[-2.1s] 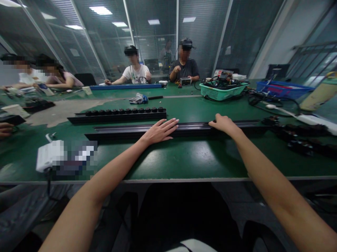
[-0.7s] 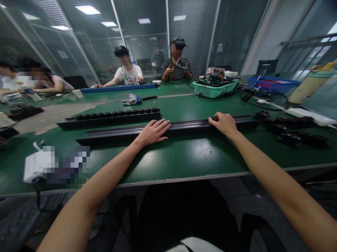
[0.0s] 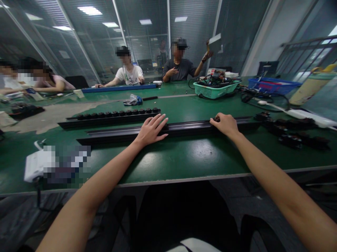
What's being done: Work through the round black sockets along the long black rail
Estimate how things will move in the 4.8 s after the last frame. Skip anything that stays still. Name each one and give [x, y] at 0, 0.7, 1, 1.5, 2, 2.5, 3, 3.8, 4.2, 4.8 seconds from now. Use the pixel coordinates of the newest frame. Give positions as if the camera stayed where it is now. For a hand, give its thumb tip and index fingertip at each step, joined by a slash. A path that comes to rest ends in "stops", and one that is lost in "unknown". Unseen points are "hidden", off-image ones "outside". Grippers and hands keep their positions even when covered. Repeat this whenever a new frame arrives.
round black socket: [217, 119] [217, 119] [217, 119] [223, 119] stops
left hand: [167, 134]/[168, 119] [167, 133]/[155, 129] [168, 136]/[157, 126] [168, 135]/[156, 128] stops
right hand: [211, 120]/[215, 121] [211, 120]/[214, 121] [211, 120]/[215, 121] [216, 120]/[220, 120] stops

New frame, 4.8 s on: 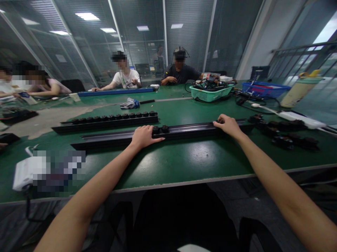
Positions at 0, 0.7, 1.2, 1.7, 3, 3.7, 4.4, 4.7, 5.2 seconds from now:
round black socket: [221, 121] [221, 121] [224, 121] [227, 120] [236, 120] [241, 118] [242, 120] [245, 120] [248, 120]
right hand: [213, 123]/[218, 123] [213, 123]/[219, 123] [216, 123]/[221, 123] [219, 122]/[225, 123] [228, 121]/[234, 122] [232, 122]/[237, 121] [234, 122]/[239, 121] [235, 123]/[241, 121] [238, 122]/[245, 119]

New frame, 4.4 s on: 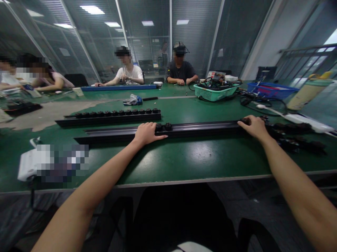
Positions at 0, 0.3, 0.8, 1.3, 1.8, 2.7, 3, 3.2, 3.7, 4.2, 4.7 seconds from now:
round black socket: [246, 121] [250, 121] [253, 121] [262, 121] [271, 120] [281, 123] hidden hidden hidden hidden hidden
right hand: [238, 123]/[244, 122] [240, 123]/[246, 121] [243, 122]/[250, 120] [254, 122]/[259, 120] [261, 120]/[267, 118] [276, 126]/[277, 121] [271, 122]/[271, 117] [267, 121]/[266, 119] [269, 118]/[269, 109] [198, 129]/[191, 124] [164, 128]/[165, 127]

